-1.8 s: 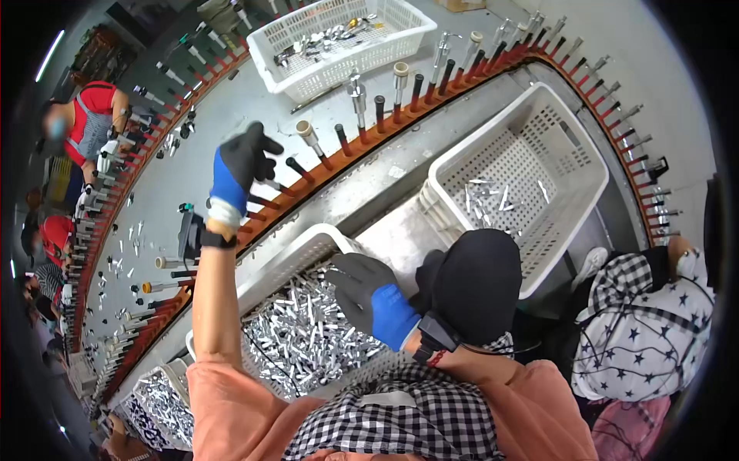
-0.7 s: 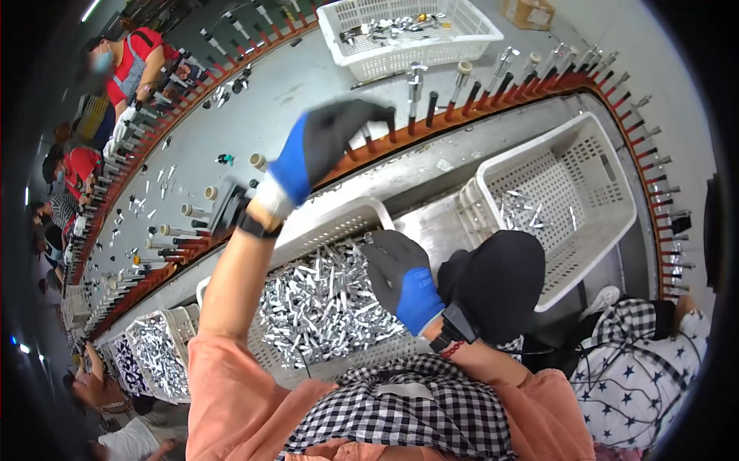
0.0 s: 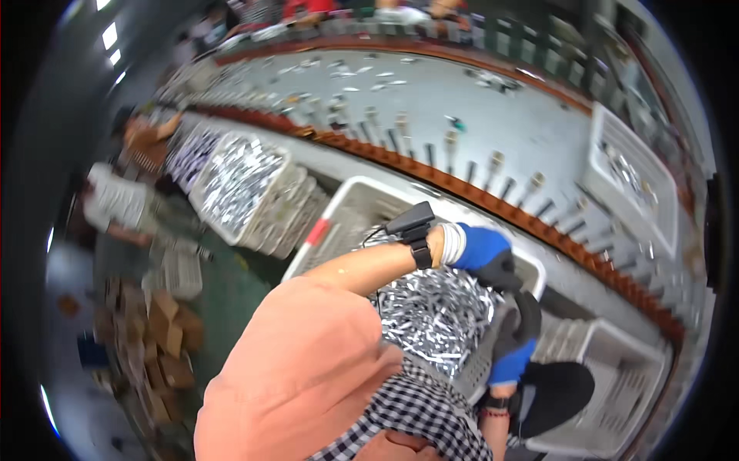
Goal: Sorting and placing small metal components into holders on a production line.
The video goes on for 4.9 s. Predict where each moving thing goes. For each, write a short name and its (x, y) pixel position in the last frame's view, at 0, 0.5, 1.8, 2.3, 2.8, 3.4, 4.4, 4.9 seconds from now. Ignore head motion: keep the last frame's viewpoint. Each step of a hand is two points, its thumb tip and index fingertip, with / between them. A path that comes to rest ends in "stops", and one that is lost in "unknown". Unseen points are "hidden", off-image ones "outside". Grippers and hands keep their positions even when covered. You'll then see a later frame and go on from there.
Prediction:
left hand: (516, 284)/(495, 276) (413, 187)/(402, 194) (408, 183)/(400, 187) (418, 180)/(407, 182) (420, 175)/(409, 177) (425, 178)/(414, 180) (421, 171)/(412, 173) (469, 124)/(486, 127)
right hand: (513, 309)/(521, 293) (642, 233)/(650, 219) (589, 174)/(575, 177) unknown

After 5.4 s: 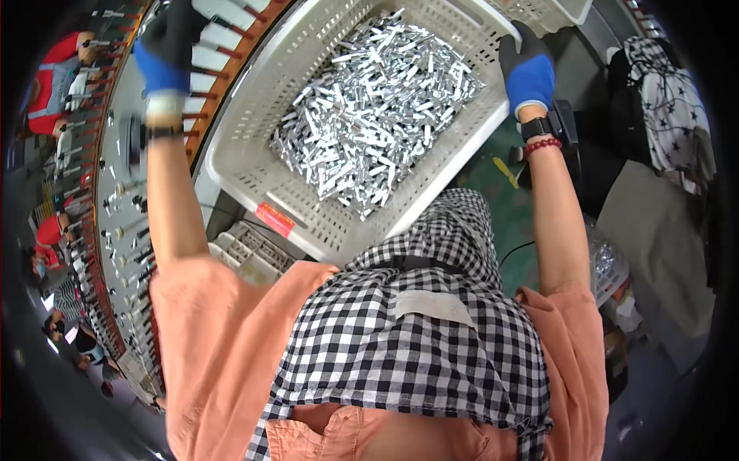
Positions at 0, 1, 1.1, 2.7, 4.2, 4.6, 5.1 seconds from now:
left hand: (177, 8)/(198, 17) outside outside unknown
right hand: (506, 33)/(512, 22) (502, 68)/(504, 64) (500, 56)/(505, 47) (523, 43)/(527, 37) (573, 47)/(572, 31) (571, 44)/(565, 29) (565, 44)/(559, 28)

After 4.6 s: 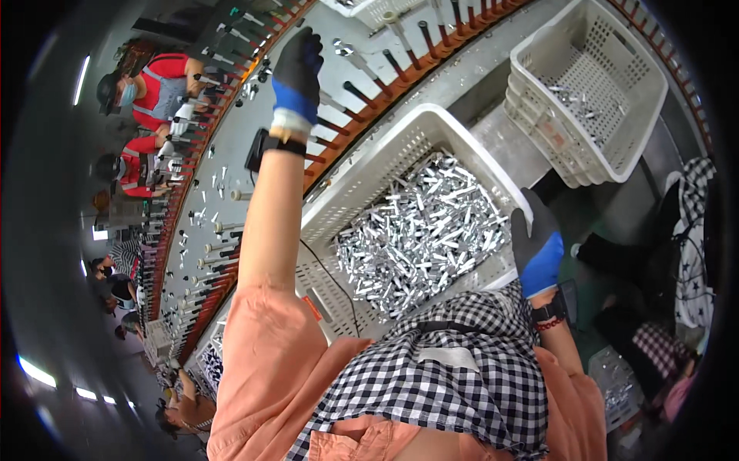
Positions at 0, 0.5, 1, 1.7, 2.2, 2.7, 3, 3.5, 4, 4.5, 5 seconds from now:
chrome pump head: hidden hidden hidden hidden hidden hidden hidden (415, 211) (396, 300) (440, 250) hidden
left hand: (294, 44)/(308, 32) (356, 134)/(373, 126) unknown
right hand: (518, 210)/(524, 192) (512, 209)/(518, 191) (513, 216)/(520, 198) (519, 210)/(526, 192) (514, 213)/(519, 194) (517, 209)/(525, 190) (508, 211)/(516, 192) (499, 220)/(504, 194) (403, 308)/(406, 297) (419, 258)/(413, 240) (464, 204)/(444, 184)

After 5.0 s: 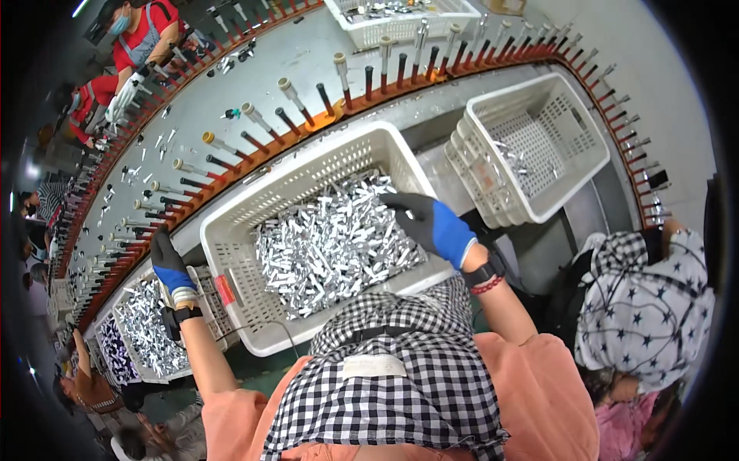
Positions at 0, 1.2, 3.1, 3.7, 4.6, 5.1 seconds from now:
white crate of small metal parts: (333, 240) (333, 240) (334, 253) (345, 231) (353, 232) (353, 232)
left hand: (161, 234)/(164, 224) (194, 239)/(197, 245) (245, 302)/(246, 281) (190, 301)/(204, 287) (240, 89)/(254, 73) (256, 74)/(265, 59)
right hand: (400, 217)/(386, 196) (359, 31)/(351, 45) (446, 185)/(452, 163) (446, 162)/(450, 143) (472, 192)/(479, 194) (490, 209)/(493, 209)

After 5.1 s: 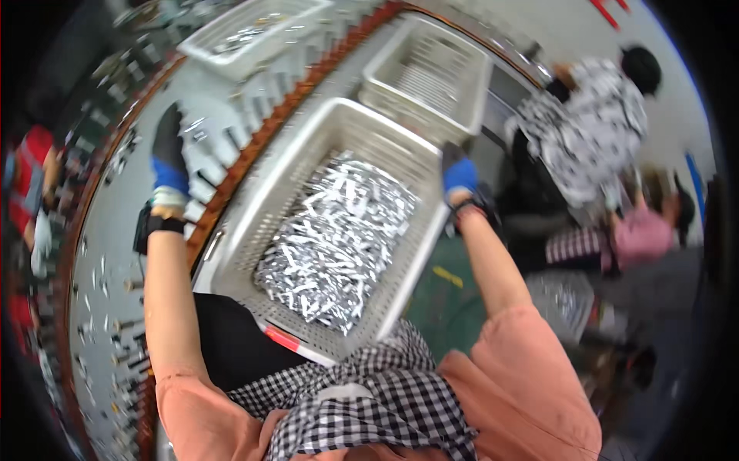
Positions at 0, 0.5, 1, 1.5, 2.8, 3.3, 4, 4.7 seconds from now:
chrome pump head: (195, 131) (160, 201) hidden hidden hidden hidden hidden hidden
left hand: (168, 132)/(170, 115) (168, 163)/(173, 188) (196, 175)/(221, 171) (244, 173)/(244, 193) (278, 220)/(275, 219) (170, 155)/(193, 146) (208, 141)/(220, 164) (274, 170)/(299, 172)
right hand: (431, 147)/(431, 148) (430, 146)/(430, 151) (434, 153)/(434, 155) (432, 154)/(433, 158) (417, 163)/(432, 146) (412, 188)/(418, 186) (419, 175)/(431, 159) (427, 169)/(438, 154)

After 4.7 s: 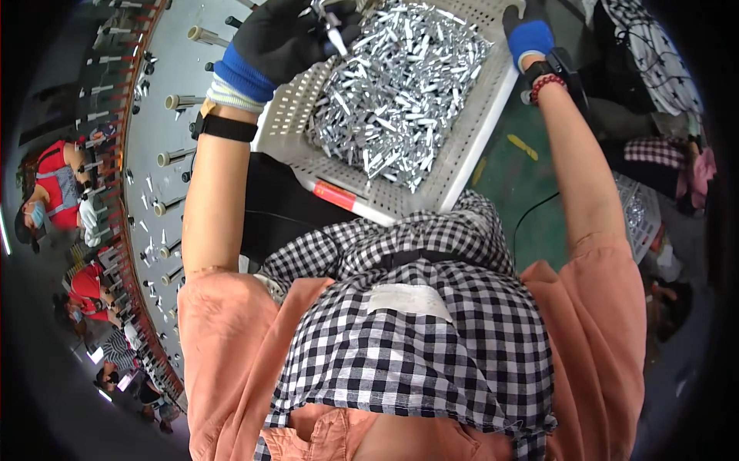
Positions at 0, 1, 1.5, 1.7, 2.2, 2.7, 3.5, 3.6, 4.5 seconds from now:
chrome pump head: (329, 23) (363, 4) hidden hidden hidden hidden hidden hidden hidden
left hand: outside (394, 11)/outside (348, 16)/outside outside outside (302, 40)/(309, 33) (275, 35)/(283, 20) (284, 42)/(293, 26) outside
right hand: (513, 5)/outside (512, 7)/outside (508, 11)/outside (523, 41)/(525, 43) (506, 13)/(525, 1) (491, 4)/outside (493, 10)/(507, 7) (480, 26)/(483, 35) outside

